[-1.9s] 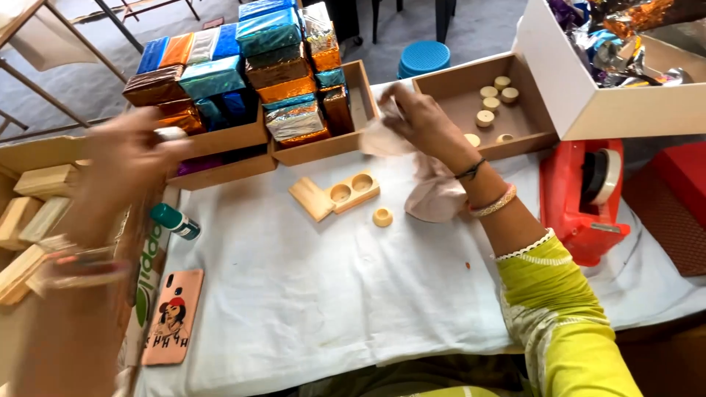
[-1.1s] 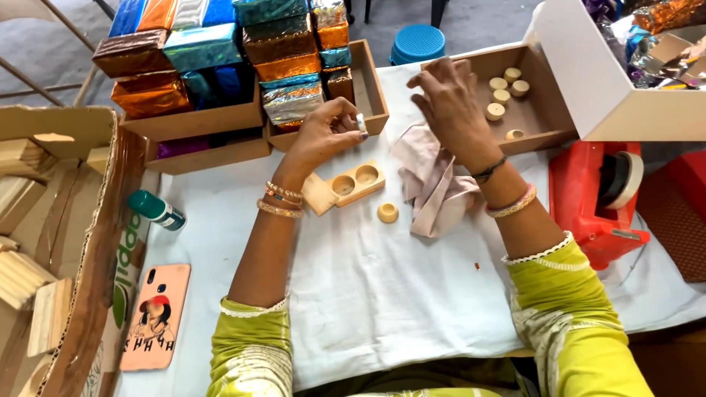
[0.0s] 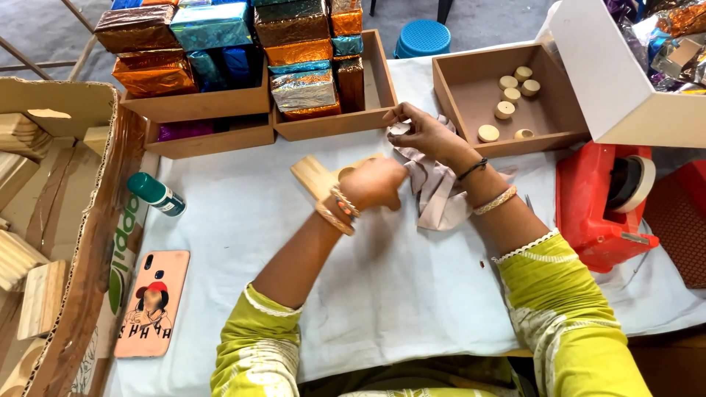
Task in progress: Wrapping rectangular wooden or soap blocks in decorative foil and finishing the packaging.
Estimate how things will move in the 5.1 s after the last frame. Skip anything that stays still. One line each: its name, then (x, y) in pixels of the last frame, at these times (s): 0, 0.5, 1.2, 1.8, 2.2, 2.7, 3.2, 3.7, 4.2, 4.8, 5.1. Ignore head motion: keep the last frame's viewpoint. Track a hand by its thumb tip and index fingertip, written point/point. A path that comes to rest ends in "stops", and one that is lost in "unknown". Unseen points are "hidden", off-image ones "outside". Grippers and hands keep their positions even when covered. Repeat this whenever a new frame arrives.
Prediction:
wooden box with swivel lid: (336, 176) (336, 176) (357, 178) (369, 174) (371, 161) (360, 165) (367, 166) (366, 169) (363, 176) stops
pale pink cloth: (439, 185) (439, 185) (439, 185) (439, 185) (439, 185) (447, 188) (437, 167) (440, 171) (452, 179) stops
small round wooden cup: (393, 203) (359, 177) (351, 178) hidden hidden hidden hidden hidden hidden hidden hidden
small silvery cup: (398, 129) (382, 157) (377, 166) hidden hidden hidden hidden hidden hidden hidden hidden
left hand: (390, 202)/(392, 187) (353, 188)/(351, 172) (331, 168)/(319, 159) (382, 187)/(376, 150) (355, 180)/(355, 156) (349, 186)/(348, 158) (356, 185)/(350, 160) (356, 193)/(354, 153) (366, 178)/(357, 151) (527, 83)/(522, 72) (641, 44)/(644, 28)
right hand: (389, 140)/(386, 121) (376, 171)/(367, 142) (387, 191)/(368, 156) (386, 186)/(373, 146) (376, 185)/(375, 151) (436, 189)/(418, 152) (432, 129)/(429, 115) (427, 139)/(420, 116) outside (631, 87)/(623, 50) (614, 93)/(637, 47)

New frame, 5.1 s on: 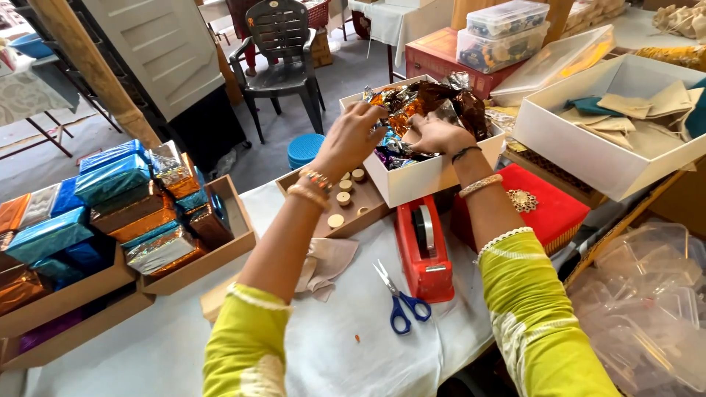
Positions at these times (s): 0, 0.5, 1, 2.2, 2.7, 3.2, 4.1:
left hand: (383, 130)/(381, 120) (387, 137)/(383, 143) (362, 117)/(359, 102) (371, 112)/(370, 104) (374, 114)/(374, 107) (374, 113)/(376, 106) (376, 108)/(371, 99)
right hand: (408, 153)/(409, 120) (403, 132)/(416, 113) (404, 146)/(395, 120) (406, 161)/(394, 138) (403, 161)/(393, 140) (404, 162)/(394, 140) (407, 158)/(400, 140)

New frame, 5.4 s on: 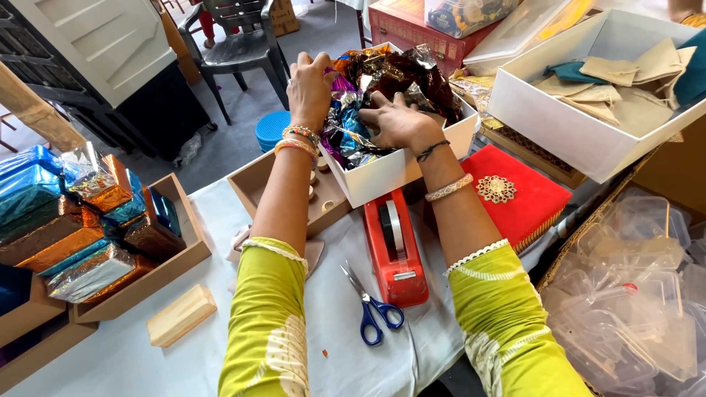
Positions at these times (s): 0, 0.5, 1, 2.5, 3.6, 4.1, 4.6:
purple and silver foil sheet: (340, 90) (335, 93) (334, 84) (320, 95) (334, 99) (329, 100) (302, 76)
left hand: (333, 73)/(328, 67) (337, 83)/(328, 75) (323, 68)/(317, 69) (305, 80)/(306, 75) (298, 76)/(295, 74) (302, 72)/(299, 69) (234, 52)/(241, 47)
right hand: (373, 145)/(361, 122) (375, 145)/(363, 124) (378, 143)/(362, 117) (385, 134)/(367, 118) (366, 96)/(370, 76) (349, 134)/(352, 79) (359, 137)/(343, 87)

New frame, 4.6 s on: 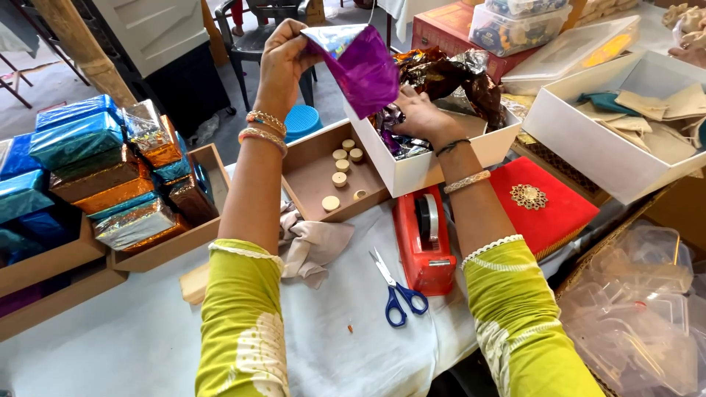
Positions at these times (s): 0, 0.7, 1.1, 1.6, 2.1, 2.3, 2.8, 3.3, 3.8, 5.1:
wooden box with swivel lid: (195, 283) (195, 283) (195, 283) (195, 283) (195, 283) (195, 283) (195, 283) (195, 283) (195, 283) (238, 260)
purple and silver foil sheet: (359, 66) (275, 142) (255, 215) (236, 264) (250, 259) (243, 262) (235, 261) (242, 272) (202, 255) (236, 352)
left hand: (302, 36)/(310, 32) (225, 91)/(227, 93) (220, 189)/(218, 191) (213, 247)/(207, 229) (202, 254)/(195, 247) (186, 250)/(172, 248) (184, 248)/(160, 233) (210, 251)/(202, 245) (169, 251)/(161, 247) (237, 320)/(222, 291)
right hand: (393, 133)/(385, 85) (400, 65)/(409, 50) (338, 109)/(329, 100) (248, 219)/(245, 215) (265, 206)/(264, 204) (267, 228)/(266, 219) (264, 219)/(267, 212) (253, 239)/(254, 237) (257, 233)/(258, 229) (254, 277)/(249, 245)

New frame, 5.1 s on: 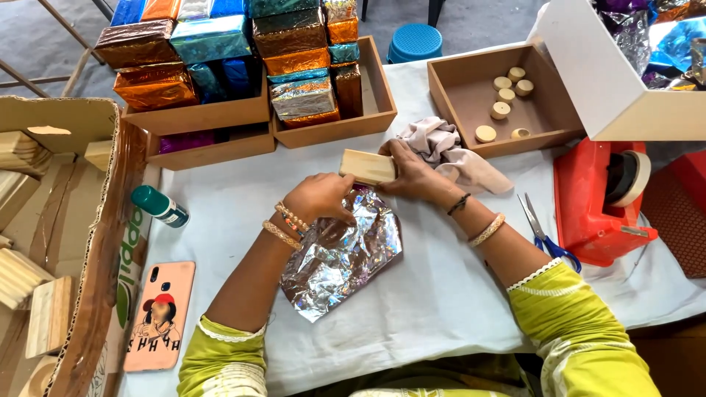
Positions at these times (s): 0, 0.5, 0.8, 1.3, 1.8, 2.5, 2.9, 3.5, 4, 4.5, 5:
wooden box with swivel lid: (368, 168) (380, 163) (391, 135) (409, 113) (371, 145) (357, 184) (357, 186) (356, 185) (363, 194) stops
purple and silver foil sheet: (344, 251) (359, 246) (353, 226) (362, 190) (370, 205) (360, 195) (360, 199) (358, 194) (364, 206) stops
left hand: (352, 223)/(343, 193) (364, 218)/(364, 180) (371, 217)/(380, 184) (350, 177)/(367, 156) (373, 195)/(355, 162) (332, 166)/(346, 151) (328, 154)/(340, 138) (329, 155)/(336, 127) (327, 176)/(339, 166) (333, 199)/(342, 188) (332, 204)/(342, 197)
right hand: (378, 188)/(381, 156) (385, 175)/(385, 147) (390, 154)/(399, 133) (414, 120)/(414, 110) (381, 148)/(381, 137) (376, 195)/(367, 170) (372, 203)/(366, 175) (369, 205)/(365, 168) (382, 169)/(391, 133) (383, 190)/(372, 163) (396, 188)/(396, 176)

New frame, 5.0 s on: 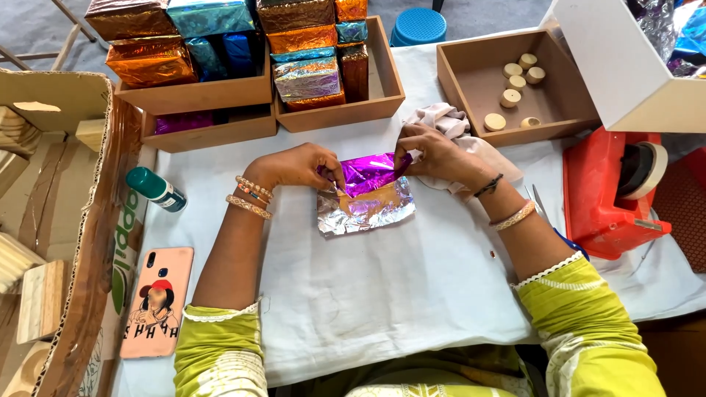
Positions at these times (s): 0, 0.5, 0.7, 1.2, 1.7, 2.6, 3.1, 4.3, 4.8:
purple and silver foil sheet: (365, 193) (366, 176) (367, 178) (372, 187) (364, 189) (357, 179) (365, 192) (360, 184) (357, 191)
left hand: (331, 192)/(342, 186) (352, 183)/(334, 166) (354, 193)/(353, 152) (345, 199)/(345, 166) (326, 195)/(329, 169) (314, 171)/(312, 162) (364, 198)/(348, 168) (348, 196)/(351, 162) (348, 195)/(350, 163)
right hand: (397, 177)/(398, 165) (401, 184)/(401, 175) (401, 182)/(392, 172) (398, 161)/(401, 155) (374, 188)/(368, 160) (377, 186)/(368, 160) (380, 189)/(369, 160) (384, 212)/(382, 205) (372, 225)/(372, 194)

